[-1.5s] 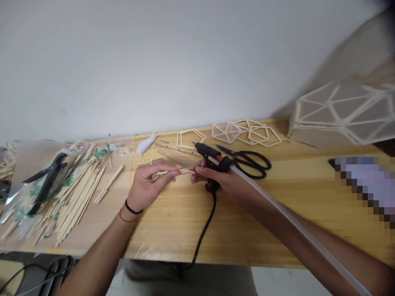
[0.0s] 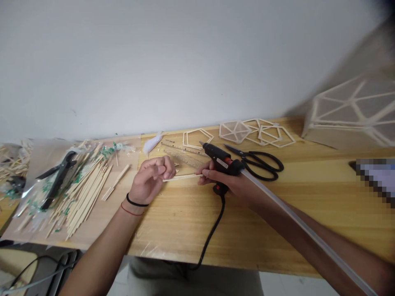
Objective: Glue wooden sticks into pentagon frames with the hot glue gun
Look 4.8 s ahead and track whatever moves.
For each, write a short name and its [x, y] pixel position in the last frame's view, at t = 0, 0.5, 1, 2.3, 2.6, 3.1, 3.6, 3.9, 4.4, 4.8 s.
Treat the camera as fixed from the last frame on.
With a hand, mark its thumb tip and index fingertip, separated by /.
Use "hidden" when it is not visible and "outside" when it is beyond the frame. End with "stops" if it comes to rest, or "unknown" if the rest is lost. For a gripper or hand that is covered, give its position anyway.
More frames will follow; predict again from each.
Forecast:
wooden stick pentagon frame: [182, 177] [183, 177] [183, 178] [184, 181] [184, 181] [184, 181] [188, 175] [186, 173] [177, 169] [181, 176]
left hand: [168, 167]/[153, 180] [164, 172]/[152, 179] [161, 173]/[152, 179] [167, 175]/[153, 184] [165, 176]/[151, 182] [168, 166]/[155, 180] [188, 173]/[182, 180] [187, 169]/[180, 182] [171, 154]/[175, 171] [177, 156]/[176, 172]
right hand: [200, 170]/[210, 173] [200, 170]/[209, 174] [200, 169]/[209, 174] [199, 169]/[209, 175] [200, 169]/[209, 174] [200, 168]/[209, 174] [202, 165]/[210, 168] [201, 163]/[208, 169] [201, 168]/[206, 163] [196, 172]/[204, 170]

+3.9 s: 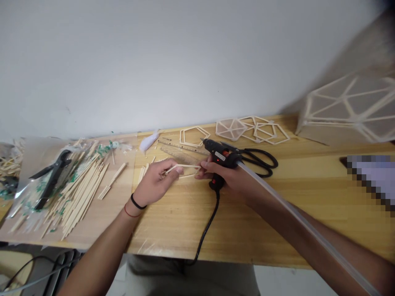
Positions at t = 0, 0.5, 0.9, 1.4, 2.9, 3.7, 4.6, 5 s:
black hot glue gun: [220, 155] [213, 155] [210, 156] [215, 146] [212, 151] [227, 136] [213, 148] [223, 142]
wooden stick pentagon frame: [183, 171] [174, 167] [178, 173] [166, 162] [182, 171] [186, 171] [181, 175] [184, 165]
left hand: [184, 167]/[177, 180] [167, 151]/[171, 168] [173, 154]/[173, 170] [167, 149]/[168, 166] [174, 154]/[179, 171] [178, 157]/[181, 175] [177, 155]/[178, 172] [173, 154]/[173, 166]
right hand: [197, 160]/[205, 166] [197, 166]/[203, 161] [192, 170]/[201, 167] [205, 157]/[208, 154] [202, 154]/[198, 157] [205, 150]/[216, 157] [192, 170]/[196, 174] [197, 163]/[204, 166]

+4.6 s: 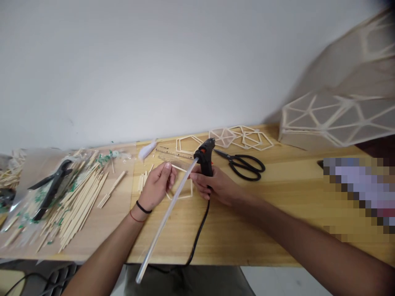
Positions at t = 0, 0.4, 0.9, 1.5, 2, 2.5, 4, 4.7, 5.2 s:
black hot glue gun: [206, 155] [214, 149] [217, 148] [216, 147] [215, 148] [213, 149] stops
wooden stick pentagon frame: [178, 181] [181, 171] [182, 168] [187, 173] [191, 181] [190, 182] [189, 185] stops
left hand: [173, 162]/[175, 178] [170, 161]/[171, 172] [169, 160]/[166, 170] [160, 159]/[155, 172] [157, 169]/[150, 179] [163, 169]/[151, 182] [165, 169]/[158, 186] [163, 167]/[164, 180] [161, 166]/[165, 179]
right hand: [188, 176]/[192, 179] [192, 168]/[199, 172] [195, 163]/[201, 166] [198, 162]/[202, 166] [198, 166]/[204, 168] [197, 168]/[203, 170] stops

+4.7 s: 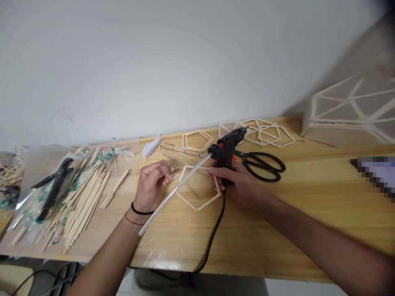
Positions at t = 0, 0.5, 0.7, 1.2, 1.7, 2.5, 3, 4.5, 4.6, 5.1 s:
left hand: [169, 167]/[171, 182] [167, 167]/[172, 181] [165, 166]/[171, 178] [162, 161]/[171, 175] [167, 163]/[168, 180] [167, 166]/[160, 184] [166, 171]/[155, 185] [170, 164]/[153, 179] stops

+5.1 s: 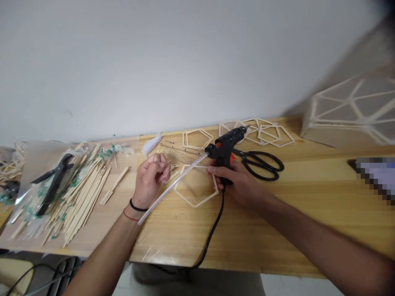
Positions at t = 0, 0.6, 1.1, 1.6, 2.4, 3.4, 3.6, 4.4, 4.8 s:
left hand: [170, 162]/[154, 173] [170, 157]/[154, 173] [170, 160]/[154, 172] [169, 164]/[153, 173] [167, 156]/[157, 175] [172, 162]/[153, 175] [170, 159]/[157, 180] [169, 163]/[153, 175] [172, 170]/[155, 180]

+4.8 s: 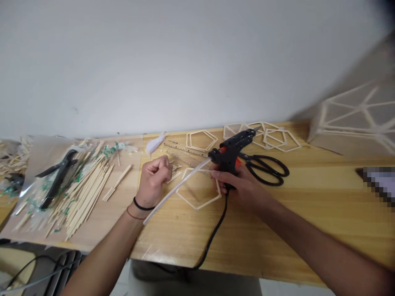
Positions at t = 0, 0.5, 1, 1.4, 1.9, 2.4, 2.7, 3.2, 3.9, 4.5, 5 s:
left hand: [175, 171]/[157, 180] [171, 164]/[169, 182] [170, 162]/[159, 175] [172, 162]/[158, 175] [171, 163]/[160, 177] [172, 166]/[158, 179] [174, 165]/[157, 179] [169, 161]/[163, 179] [173, 162]/[160, 176] [174, 166]/[159, 180] [173, 169]/[159, 179]

